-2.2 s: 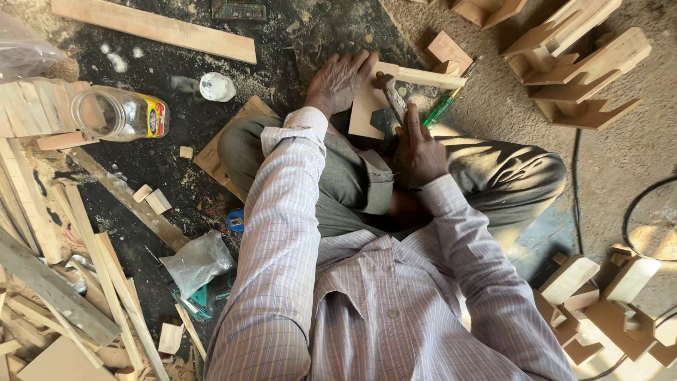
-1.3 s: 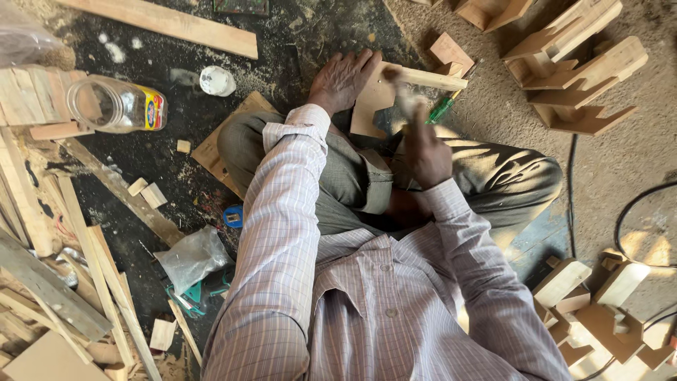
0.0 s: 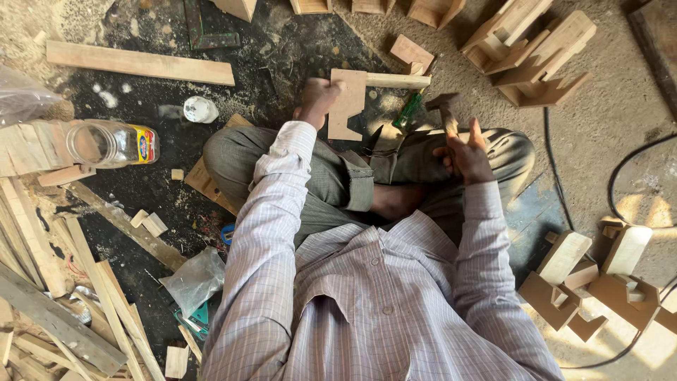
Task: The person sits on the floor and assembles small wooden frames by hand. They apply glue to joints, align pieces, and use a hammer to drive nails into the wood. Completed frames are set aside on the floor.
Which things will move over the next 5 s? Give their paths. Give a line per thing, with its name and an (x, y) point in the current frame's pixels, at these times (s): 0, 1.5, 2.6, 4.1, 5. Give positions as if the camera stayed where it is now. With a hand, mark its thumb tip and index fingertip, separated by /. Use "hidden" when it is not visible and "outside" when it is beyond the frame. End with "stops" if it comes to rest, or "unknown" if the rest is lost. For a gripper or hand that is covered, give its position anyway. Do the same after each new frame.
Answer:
wooden frame with notched side panels: (362, 93) (403, 117) (499, 130) (339, 85) (351, 69)
left hand: (349, 78)/(339, 87) (355, 80)/(372, 98) (422, 49)/(431, 21) (359, 82)/(346, 67) (350, 140)/(347, 123)
right hand: (447, 129)/(473, 111) (433, 93)/(397, 87) (531, 168)/(521, 143) (369, 76)/(392, 33) (386, 75)/(400, 38)

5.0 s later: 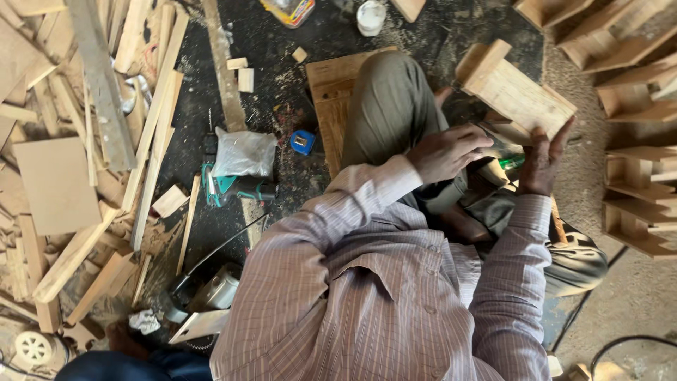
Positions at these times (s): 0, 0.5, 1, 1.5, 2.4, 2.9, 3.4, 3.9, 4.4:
hammer with wooden handle: (556, 220) (556, 220) (556, 220) (556, 220) (556, 220) (556, 220) (556, 220) (549, 224) (551, 202)
wooden frame with notched side panels: (516, 95) (521, 93) (517, 96) (500, 96) stops
left hand: (474, 152)/(488, 138) (272, 119)/(264, 117) (294, 123)/(275, 124) (265, 124)/(264, 121) (519, 120)/(532, 117) (506, 121)/(516, 122) (505, 122)/(516, 124) (514, 127)/(519, 122) (516, 127)/(526, 116)
right hand: (543, 125)/(580, 105) (549, 124)/(581, 108) (544, 126)/(572, 111) (525, 131)/(564, 116) (525, 130)/(567, 118) (527, 131)/(570, 117) (525, 134)/(566, 120) (517, 165)/(560, 155) (537, 191)/(551, 191)

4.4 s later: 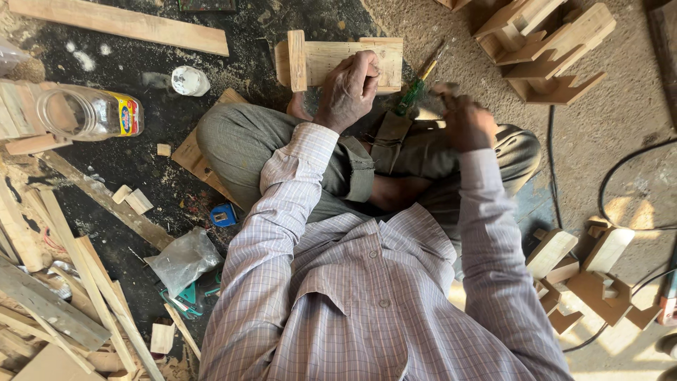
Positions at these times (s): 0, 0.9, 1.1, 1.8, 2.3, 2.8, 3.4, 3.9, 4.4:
hammer with wooden handle: (457, 110) (432, 88) (411, 95) (427, 91) (419, 90) (424, 53) (429, 52) (402, 96) (430, 86)
left hand: (376, 76)/(373, 63) (381, 74)/(377, 62) (381, 75)/(375, 60) (381, 73)/(375, 57) (379, 75)/(374, 57) (369, 76)/(368, 40) (372, 100)/(373, 24) stops
right hand: (443, 107)/(455, 98) (429, 117)/(451, 83) (423, 121)/(441, 87) (425, 120)/(445, 87) (417, 119)/(440, 86) (396, 78)/(436, 50) (417, 76)/(449, 50) (417, 121)/(434, 87) (429, 115)/(449, 84)

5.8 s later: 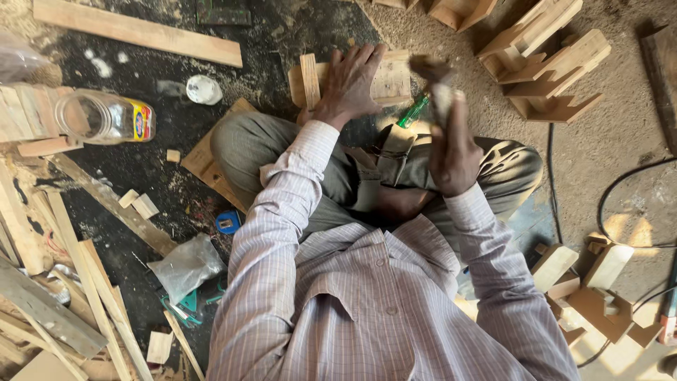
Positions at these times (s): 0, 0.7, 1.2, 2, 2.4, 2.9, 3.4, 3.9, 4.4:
hammer with wooden handle: (441, 99) (420, 99) (446, 103) (441, 112) (444, 111) (449, 105) (457, 108) (457, 107) (450, 118)
wooden frame with notched side panels: (350, 79) (348, 77) (350, 71) (333, 58) (343, 75) stops
left hand: (380, 111)/(381, 40) (384, 109)/(379, 36) (373, 93)/(352, 24) (337, 56)/(324, 40) (365, 69)/(348, 51) (241, 73)/(227, 55) (192, 209)/(188, 206) (193, 215)/(186, 216) (191, 169)/(175, 161)
right hand: (435, 127)/(454, 97) (418, 124)/(434, 93) (441, 108)/(452, 95) (383, 80)/(430, 48) (404, 101)/(435, 61) (438, 114)/(448, 109) (443, 127)/(456, 126) (442, 128)/(459, 119) (437, 138)/(452, 123)

